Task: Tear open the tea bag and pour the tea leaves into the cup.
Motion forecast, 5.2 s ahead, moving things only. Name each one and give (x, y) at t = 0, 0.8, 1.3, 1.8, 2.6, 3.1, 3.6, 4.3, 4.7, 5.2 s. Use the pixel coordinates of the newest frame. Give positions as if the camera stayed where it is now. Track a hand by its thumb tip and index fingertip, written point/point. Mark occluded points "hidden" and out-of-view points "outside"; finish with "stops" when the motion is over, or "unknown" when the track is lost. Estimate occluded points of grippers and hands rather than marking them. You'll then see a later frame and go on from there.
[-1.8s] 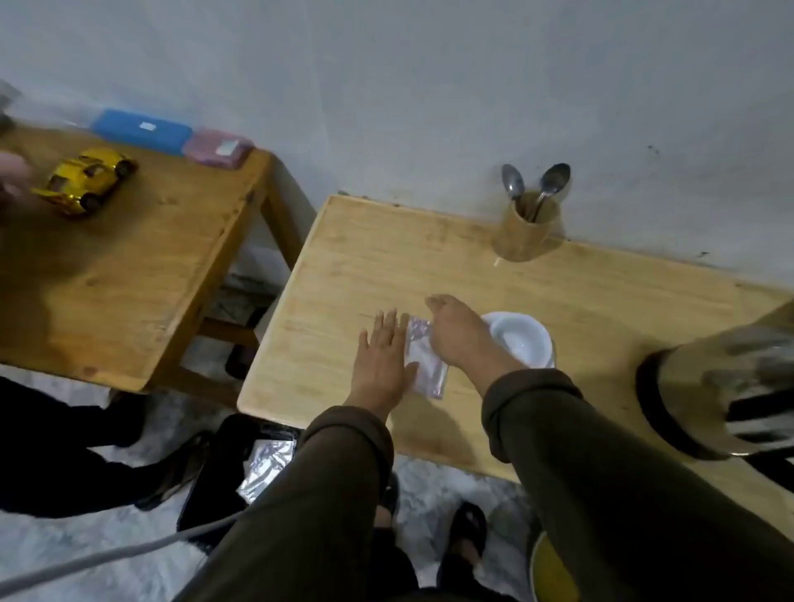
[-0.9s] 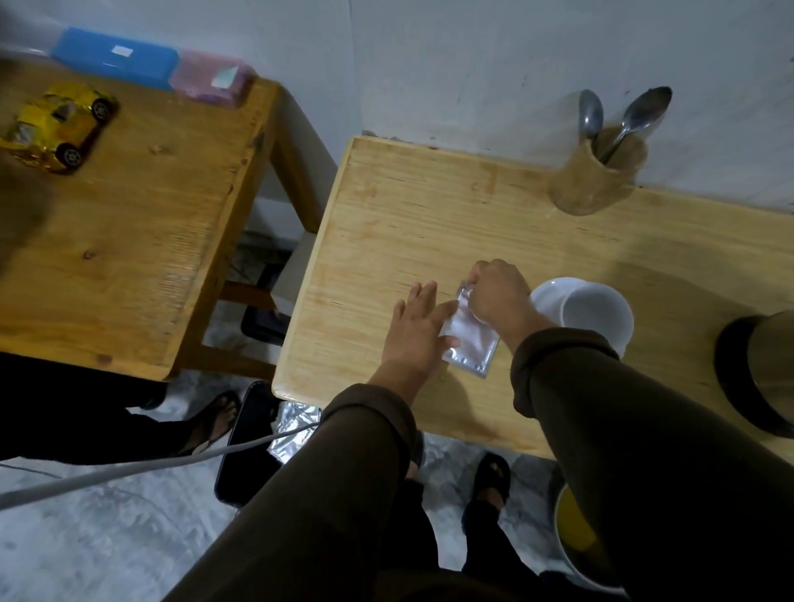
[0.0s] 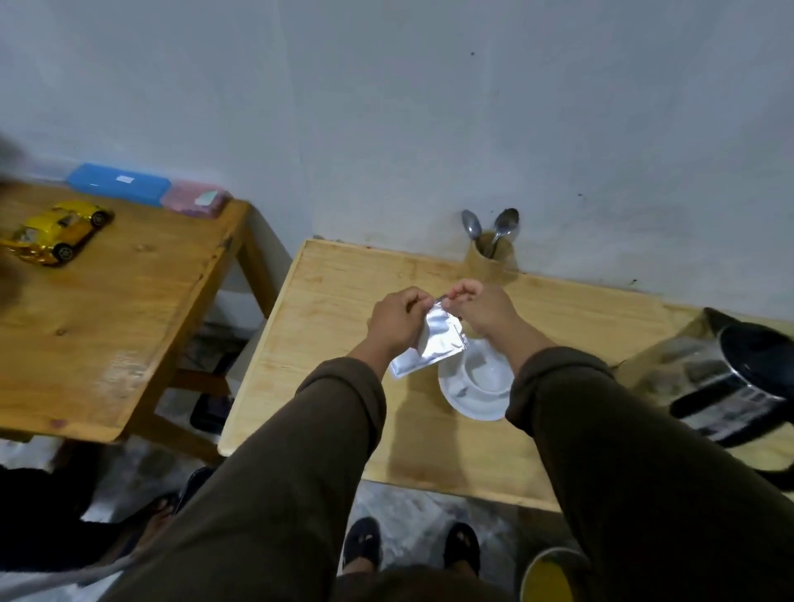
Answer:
silver foil tea sachet: (431, 339) (485, 334) (482, 332) (454, 331) (473, 364) (489, 375) (497, 355) (494, 350) (490, 349) (499, 344)
left hand: (426, 301)/(433, 308) (482, 287)/(488, 303) (480, 293)/(494, 304) (444, 279)/(446, 285) (468, 325)/(465, 339) (470, 350)/(454, 357) (450, 344)/(452, 346) (477, 349)/(480, 345) (474, 345)/(477, 342) (476, 332)/(481, 334)
right hand: (442, 306)/(446, 303) (491, 298)/(495, 294) (500, 297)/(494, 298) (502, 331)/(501, 333) (525, 357)/(531, 362) (527, 373)/(500, 361) (518, 361)/(538, 378) (510, 352)/(510, 361) (497, 355)/(509, 361) (509, 351)/(523, 362)

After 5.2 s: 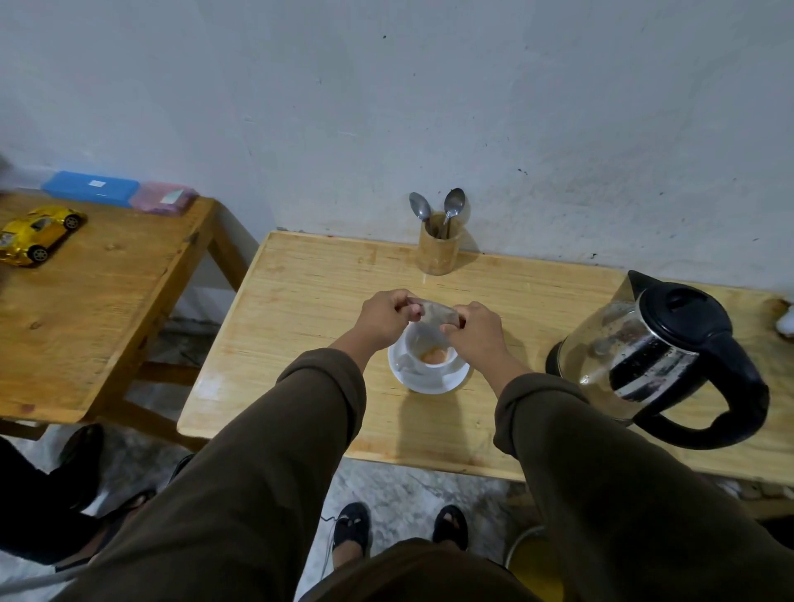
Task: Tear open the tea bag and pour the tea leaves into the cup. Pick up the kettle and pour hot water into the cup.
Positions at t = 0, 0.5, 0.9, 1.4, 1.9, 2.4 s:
silver foil tea sachet: (433, 318) (430, 329) (432, 339) (421, 330) (348, 355) (355, 357)
left hand: (411, 307)/(419, 309) (412, 311)/(423, 313) (421, 330)/(417, 326) (398, 337)/(397, 326) (326, 369)/(332, 388) (334, 388)/(340, 394)
right hand: (445, 324)/(453, 332) (436, 333)/(452, 338) (448, 338)/(445, 306) (433, 321)/(451, 322) (362, 363)/(353, 375) (351, 379)/(357, 380)

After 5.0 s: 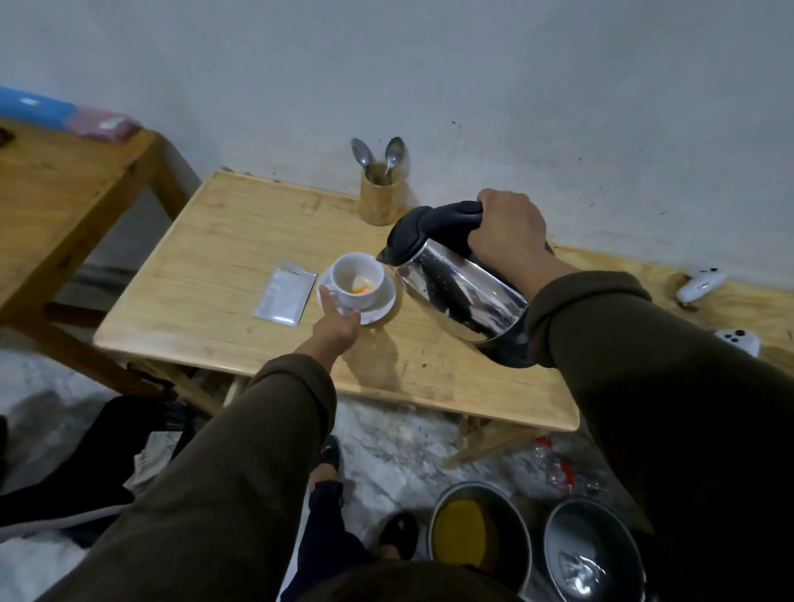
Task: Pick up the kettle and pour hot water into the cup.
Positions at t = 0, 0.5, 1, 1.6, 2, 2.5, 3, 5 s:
steel electric kettle with black handle: (462, 281) (450, 273) (451, 269) (454, 267) (456, 270) (456, 270) (458, 270) (537, 293)
left hand: (358, 311)/(323, 286) (356, 312)/(321, 287) (357, 311)/(321, 286) (358, 312)/(321, 286) (357, 312)/(321, 286) (357, 310)/(319, 289) (358, 312)/(320, 287) (364, 350)/(342, 319)
right hand: (484, 225)/(481, 214) (453, 216)/(449, 206) (447, 211)/(446, 199) (448, 205)/(446, 195) (450, 208)/(449, 196) (452, 209)/(450, 197) (454, 208)/(452, 194) (590, 324)/(598, 315)

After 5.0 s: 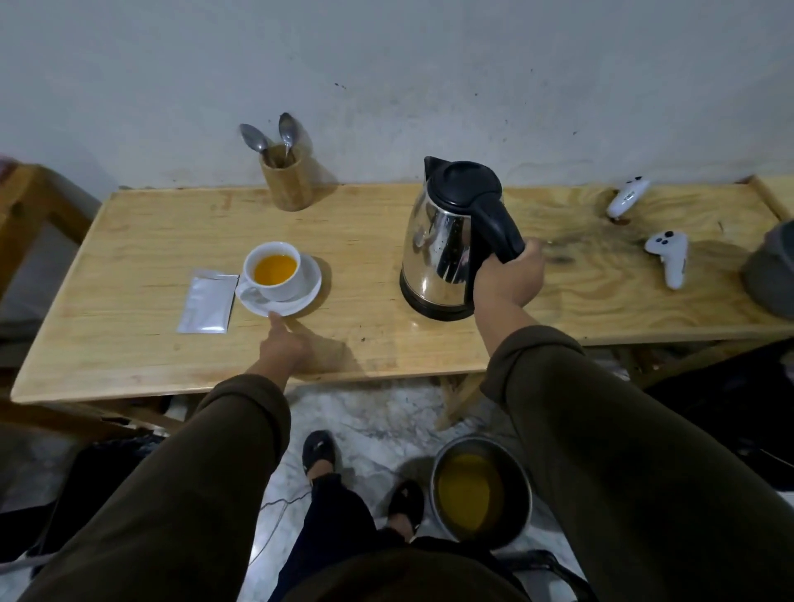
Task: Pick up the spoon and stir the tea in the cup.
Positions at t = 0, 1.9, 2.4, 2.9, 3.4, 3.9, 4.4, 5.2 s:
steel electric kettle with black handle: (454, 241) (426, 226) stops
metal spoon: (263, 150) (263, 150) (263, 152) (238, 122) (256, 185) (262, 228) (273, 236) (272, 254)
left hand: (298, 339)/(270, 313) (239, 278)/(252, 296) (244, 284)/(250, 291) (246, 282)/(258, 296) (248, 277)/(263, 304) (248, 273)/(266, 303) (252, 280)/(271, 309) (250, 274)/(268, 302)
right hand: (499, 259)/(505, 249) (271, 152)/(277, 158) (265, 146)/(277, 155) (238, 118)/(240, 116) (260, 188)/(261, 192) (257, 235)/(254, 227) (265, 221)/(274, 238) (266, 240)/(274, 260)

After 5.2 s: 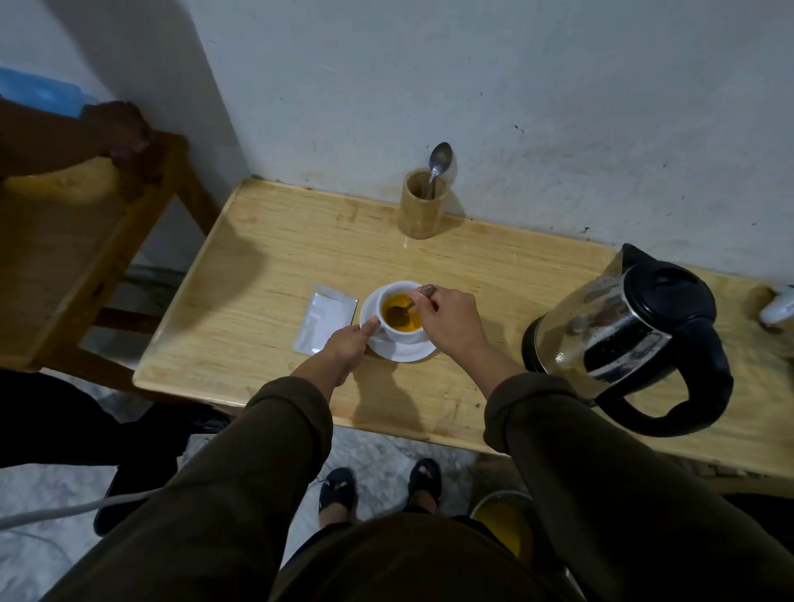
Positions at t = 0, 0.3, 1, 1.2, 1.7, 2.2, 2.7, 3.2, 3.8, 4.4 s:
right hand: (417, 291)/(415, 309) (427, 282)/(422, 286) (428, 282)/(423, 281) (420, 284)/(415, 290) (424, 282)/(420, 285) (416, 284)/(416, 289) (410, 292)/(409, 302) (415, 288)/(408, 293) stops

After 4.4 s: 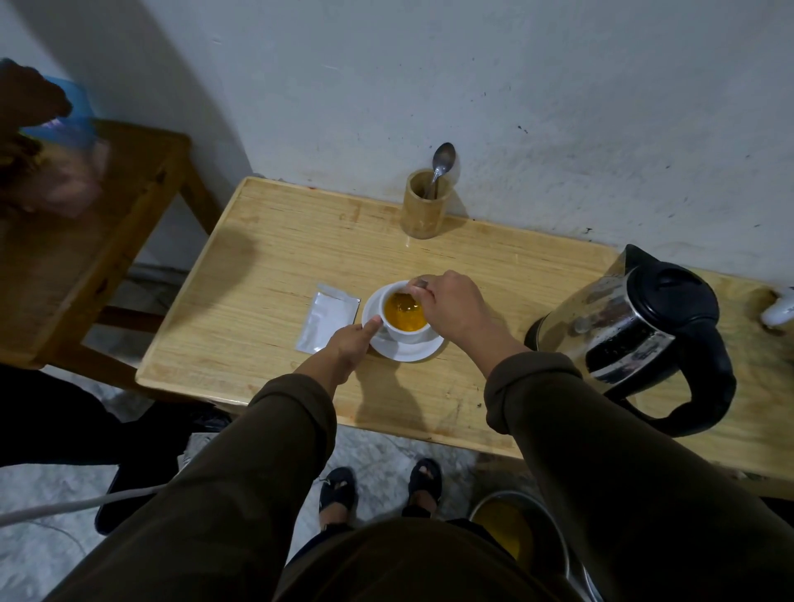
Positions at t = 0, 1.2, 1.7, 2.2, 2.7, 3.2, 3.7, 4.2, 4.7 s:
metal spoon: (414, 294) (415, 292) (422, 294) (408, 311) (419, 345) (434, 362) (474, 359) (466, 357) (466, 357)
left hand: (380, 311)/(378, 333) (379, 312)/(377, 334) (380, 311)/(380, 332) (380, 309)/(378, 331) (381, 310)/(376, 331) (380, 311)/(377, 332) (378, 315)/(372, 330) (381, 321)/(370, 330) (371, 339)/(369, 357)
right hand: (415, 281)/(410, 287) (421, 284)/(414, 291) (428, 283)/(424, 292) (409, 307)/(406, 312) (428, 354)/(418, 350) (431, 386)/(453, 375) (473, 376)/(474, 370) (467, 371)/(476, 371) (470, 379)/(473, 381)

